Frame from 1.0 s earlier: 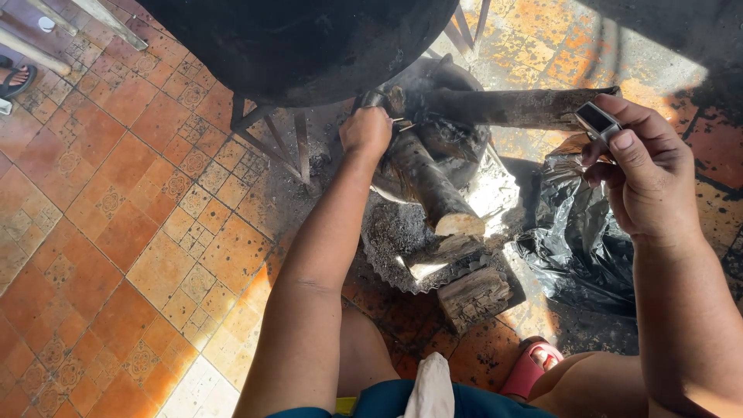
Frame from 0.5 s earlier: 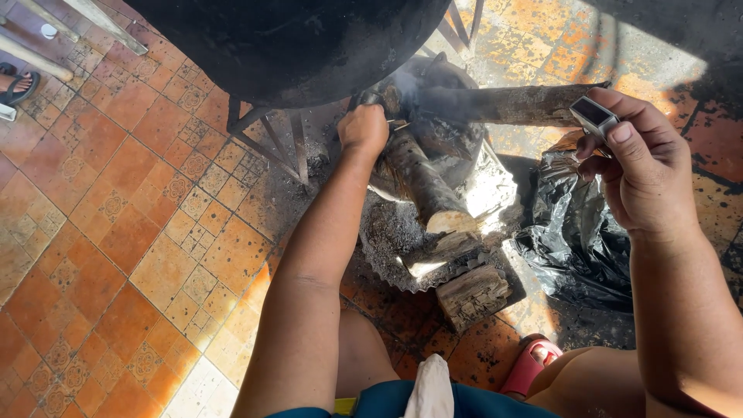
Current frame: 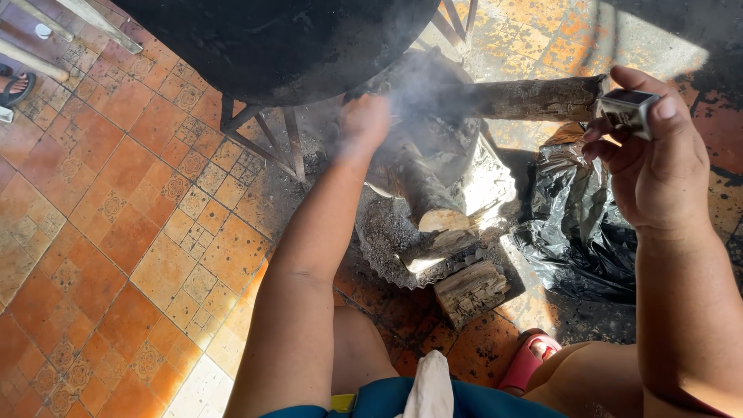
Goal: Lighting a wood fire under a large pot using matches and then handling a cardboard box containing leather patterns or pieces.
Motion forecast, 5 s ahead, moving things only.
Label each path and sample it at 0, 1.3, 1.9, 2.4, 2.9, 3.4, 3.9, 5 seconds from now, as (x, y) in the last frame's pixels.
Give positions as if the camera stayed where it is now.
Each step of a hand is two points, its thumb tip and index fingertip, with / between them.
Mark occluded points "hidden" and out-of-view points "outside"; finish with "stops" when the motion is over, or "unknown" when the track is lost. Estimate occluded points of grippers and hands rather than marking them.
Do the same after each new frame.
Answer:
small matchbox: (627, 113) outside (590, 184) (627, 322) (617, 414) outside hidden hidden
left hand: (372, 114)/(380, 122) (359, 112)/(363, 122) (329, 166)/(334, 163) outside outside outside outside unknown
right hand: (658, 104)/(616, 77) outside (570, 192)/(592, 178) (644, 262)/(609, 293) (568, 345)/(568, 389) outside outside unknown

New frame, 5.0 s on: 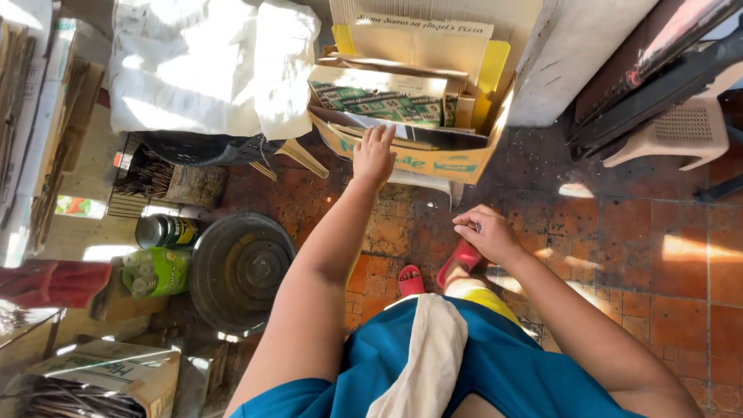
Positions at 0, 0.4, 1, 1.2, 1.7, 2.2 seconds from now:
taped brown cardboard sheet: (406, 140) (421, 159) (405, 43) outside outside outside
left hand: (395, 155)/(394, 128) (376, 149)/(375, 150) outside outside outside outside
right hand: (458, 230)/(456, 222) (464, 175)/(461, 162) (436, 81)/(442, 88) (464, 23)/(474, 35) outside unknown

